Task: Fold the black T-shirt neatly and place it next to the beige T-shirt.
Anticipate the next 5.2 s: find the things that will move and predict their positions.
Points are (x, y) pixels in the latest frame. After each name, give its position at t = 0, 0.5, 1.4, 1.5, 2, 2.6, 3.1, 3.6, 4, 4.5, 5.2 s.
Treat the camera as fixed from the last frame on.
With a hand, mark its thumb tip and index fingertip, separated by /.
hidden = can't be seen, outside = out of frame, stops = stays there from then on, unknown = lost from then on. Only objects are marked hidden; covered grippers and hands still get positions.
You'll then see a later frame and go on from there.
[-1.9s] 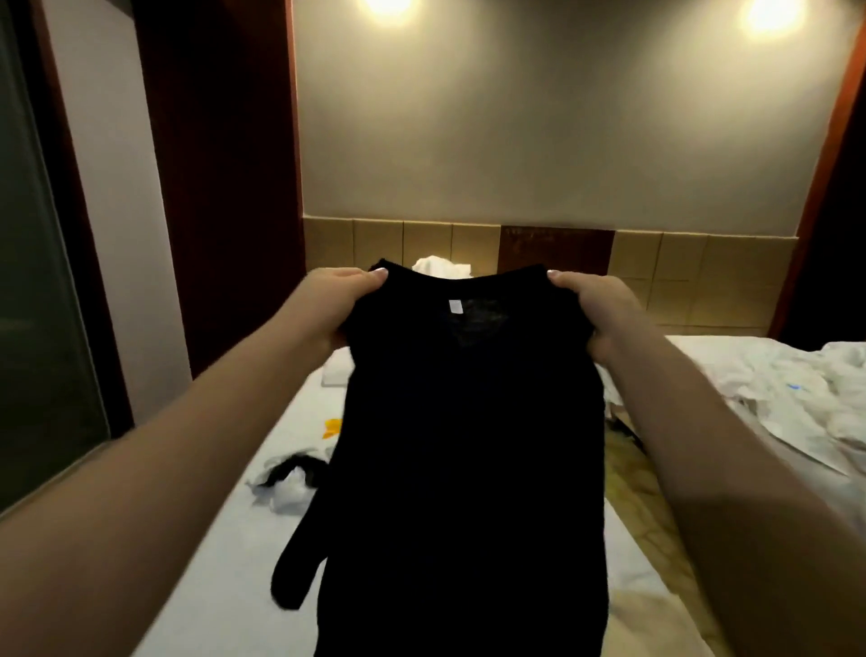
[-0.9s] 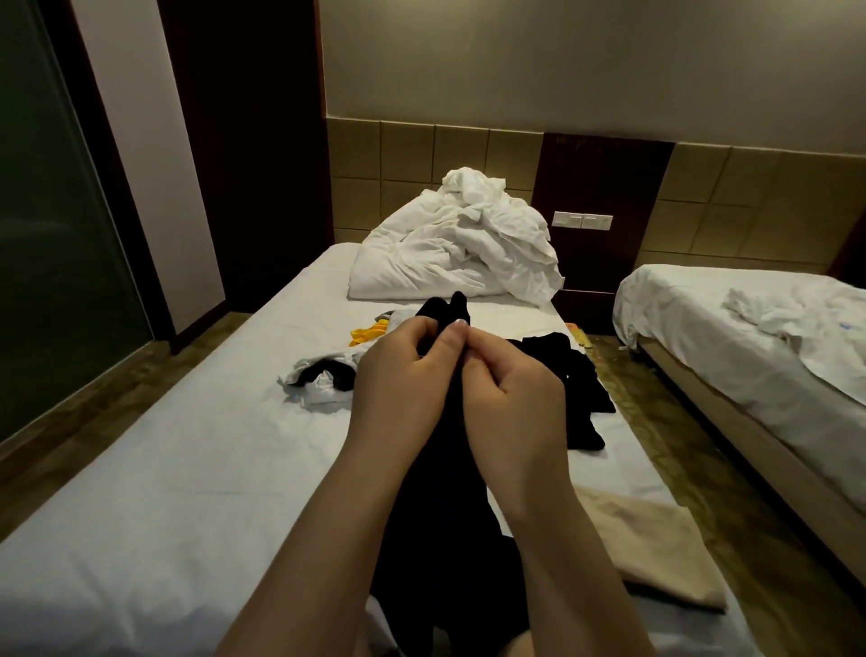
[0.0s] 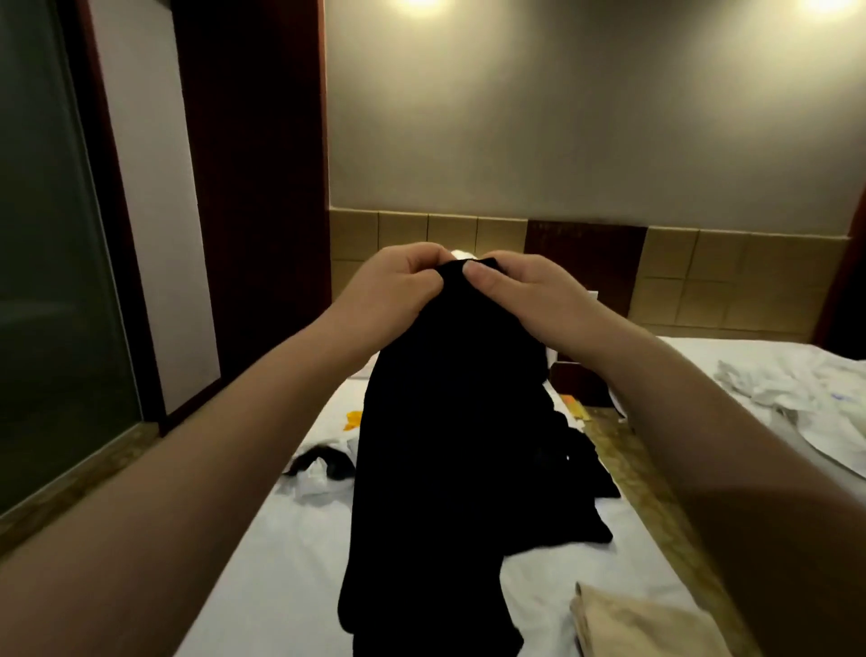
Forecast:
plain black T-shirt: (440, 461) (497, 380) (524, 435) (508, 433) (460, 478) (498, 548) (471, 519) (464, 386) (473, 308) outside outside
left hand: (449, 271)/(472, 279) (454, 274)/(469, 275) (405, 310)/(413, 300) (399, 293)/(404, 289) (366, 301)/(374, 307) (345, 326)/(335, 325) (344, 301)/(360, 285) (406, 267)/(399, 256) (394, 279)/(391, 272) outside outside
right hand: (459, 266)/(458, 291) (513, 128)/(503, 158) (592, 296)/(597, 293) (588, 280)/(581, 278) (541, 390)/(536, 369) (551, 321)/(546, 293) (565, 329)/(562, 278) (524, 268)/(530, 259) (537, 264)/(539, 256) outside outside

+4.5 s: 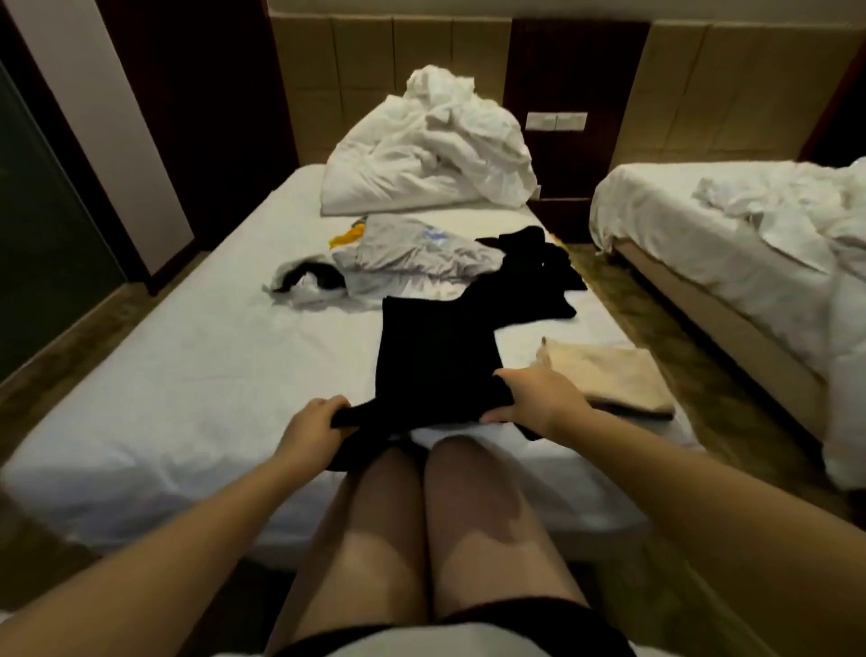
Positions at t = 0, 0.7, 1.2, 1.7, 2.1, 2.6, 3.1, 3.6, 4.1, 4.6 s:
plain black T-shirt: (433, 373) (432, 432) (436, 419) (442, 421) (437, 416) (437, 417) (437, 412) (436, 415) (442, 424) (439, 423)
left hand: (347, 423)/(346, 428) (338, 504)/(355, 493) (353, 479)/(344, 469) (384, 498)/(414, 438) (378, 509)/(419, 484) (380, 506)/(414, 480) (371, 507)/(413, 471) (374, 507)/(409, 478) (367, 515)/(410, 475) (359, 516)/(407, 472)
right hand: (477, 416)/(485, 388) (488, 560)/(485, 518) (409, 504)/(402, 466) (407, 506)/(399, 469) (426, 442)/(437, 414) (380, 439)/(394, 432) (399, 416)/(430, 399) (401, 435)/(415, 412) (421, 441)/(421, 399) (448, 439)/(443, 409)

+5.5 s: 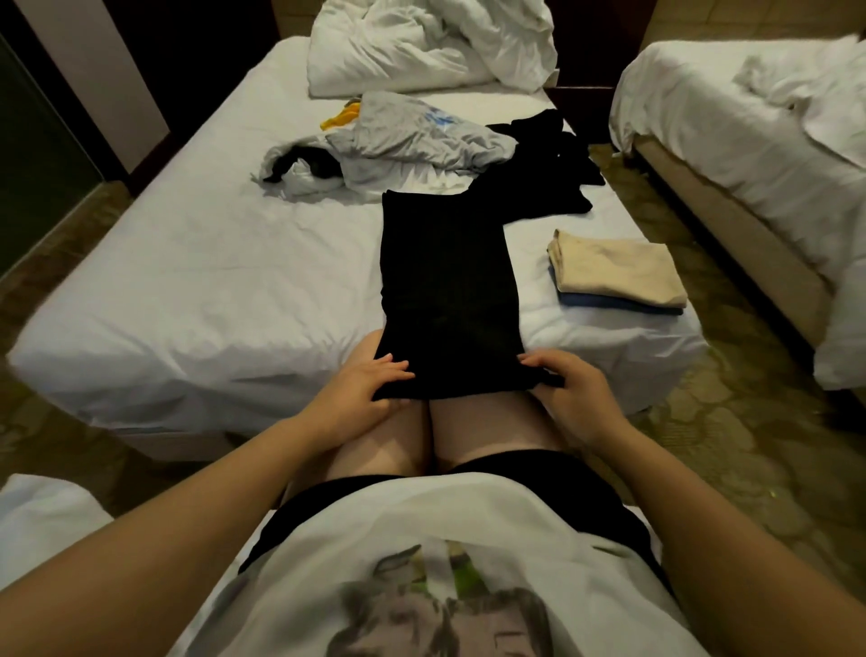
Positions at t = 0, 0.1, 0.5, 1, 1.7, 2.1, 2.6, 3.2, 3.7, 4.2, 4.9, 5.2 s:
plain black T-shirt: (449, 298) (451, 293) (451, 274) (452, 192) (442, 235) (441, 233) (443, 230) (438, 271) (444, 267) (440, 253) (437, 267) (434, 265)
left hand: (407, 397)/(419, 364) (396, 379)/(414, 362) (400, 343)/(411, 334) (408, 195)/(415, 184) (390, 209)/(393, 200) (396, 236)/(381, 238) (379, 298)/(382, 272) (366, 338)/(372, 312) (370, 305)/(369, 303) (373, 235)/(371, 246) (381, 241)/(375, 252) (410, 287)/(406, 276)
right hand: (528, 387)/(515, 368) (528, 372)/(518, 361) (525, 330)/(524, 312) (496, 162)/(505, 144) (483, 192)/(494, 188) (486, 240)/(504, 237) (504, 295)/(506, 274) (506, 334)/(502, 319) (525, 315)/(525, 319) (506, 243)/(506, 254) (493, 247)/(499, 255) (449, 281)/(456, 265)

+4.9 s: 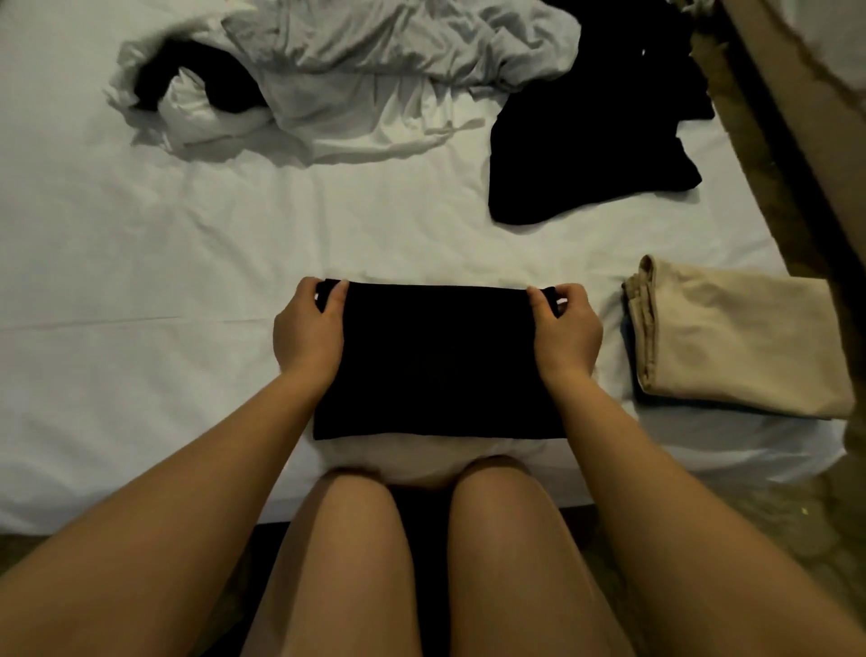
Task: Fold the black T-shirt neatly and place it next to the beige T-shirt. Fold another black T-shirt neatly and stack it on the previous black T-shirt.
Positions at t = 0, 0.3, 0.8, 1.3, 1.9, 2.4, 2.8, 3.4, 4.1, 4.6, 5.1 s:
plain black T-shirt: (440, 360) (436, 367) (439, 367) (581, 349) (798, 323) (778, 329) (740, 329) (764, 333) stops
black T-shirt with smiley face: (602, 119) (602, 119) (602, 119) (602, 119) (602, 119) (602, 119) (602, 119) (609, 103) (592, 79) (392, 113) (431, 281)
left hand: (338, 277)/(330, 287) (392, 374)/(385, 339) (372, 363)/(334, 315) (483, 347)/(434, 253) (737, 320)/(679, 236) (764, 319)/(742, 258) (723, 317)/(695, 262) (519, 208)/(505, 177) (448, 114)/(452, 114) (128, 98)/(165, 79) (348, 219)/(396, 149)
right hand: (535, 285)/(543, 293) (459, 371)/(471, 320) (500, 358)/(534, 302) (662, 351)/(690, 261) (865, 325)/outside (765, 302)/(795, 252) (718, 309)/(743, 266) (582, 204)/(582, 170) (509, 167)/(511, 152) outside (500, 111)/(397, 155)

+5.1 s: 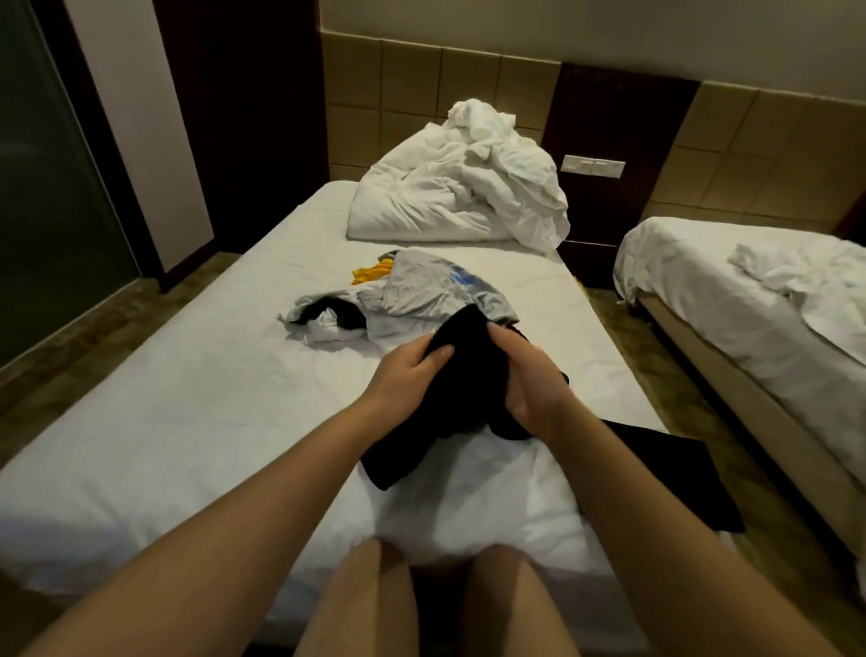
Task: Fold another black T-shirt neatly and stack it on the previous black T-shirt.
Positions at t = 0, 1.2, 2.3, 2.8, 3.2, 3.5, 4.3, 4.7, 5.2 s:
black T-shirt with smiley face: (457, 390) (451, 500) (479, 451) (522, 331) (561, 356) (523, 363) (508, 358) (528, 264) (545, 247)
left hand: (452, 345)/(460, 336) (495, 407)/(511, 421) (519, 346)/(516, 353) (553, 183)/(568, 170) (597, 193)/(621, 168) (579, 199)/(585, 199) (539, 124)/(535, 133) outside outside
right hand: (481, 331)/(458, 339) (505, 414)/(495, 417) (557, 307)/(547, 307) (613, 57)/(600, 44) (690, 100)/(651, 77) (649, 180)/(635, 158) (650, 155)/(636, 148) outside outside

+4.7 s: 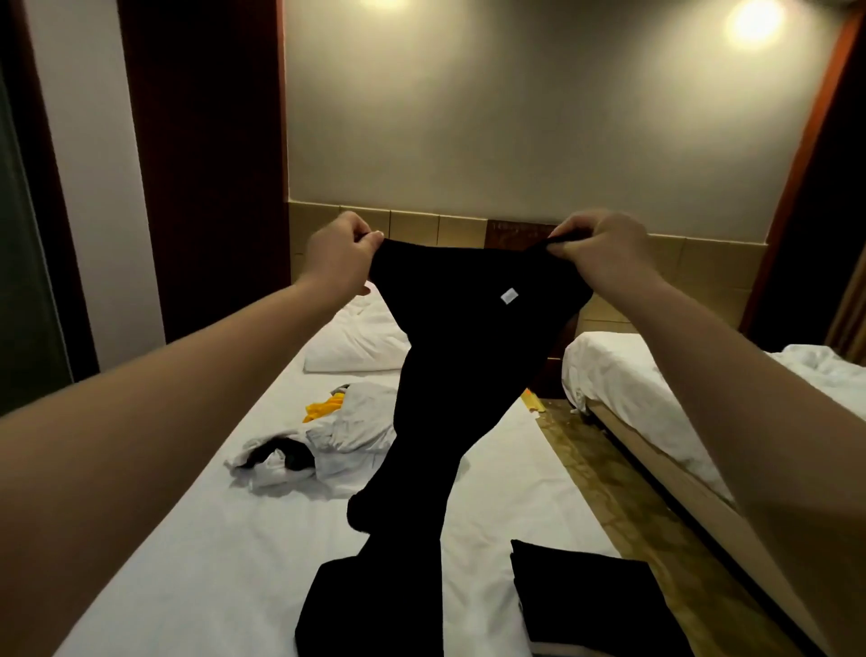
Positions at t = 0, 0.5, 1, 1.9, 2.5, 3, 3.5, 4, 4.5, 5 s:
black T-shirt with smiley face: (440, 413) (450, 401) (442, 481) (440, 478) (467, 455) (455, 411) (454, 416) (445, 559) (407, 637) (403, 590)
left hand: (375, 227)/(374, 232) (338, 215)/(334, 225) (461, 334)/(466, 346) (381, 323)/(390, 359) (384, 305)/(378, 313) (365, 202)/(365, 209) (342, 181)/(351, 199) (443, 379)/(446, 399) (416, 423)/(425, 443) (416, 433)/(425, 439)
right hand: (549, 240)/(542, 234) (554, 224)/(546, 220) (453, 272)/(444, 273) (559, 312)/(537, 295) (573, 314)/(568, 327) (621, 196)/(615, 204) (612, 200)/(606, 210) (454, 386)/(441, 389) (420, 442)/(413, 429) (420, 429)/(435, 412)

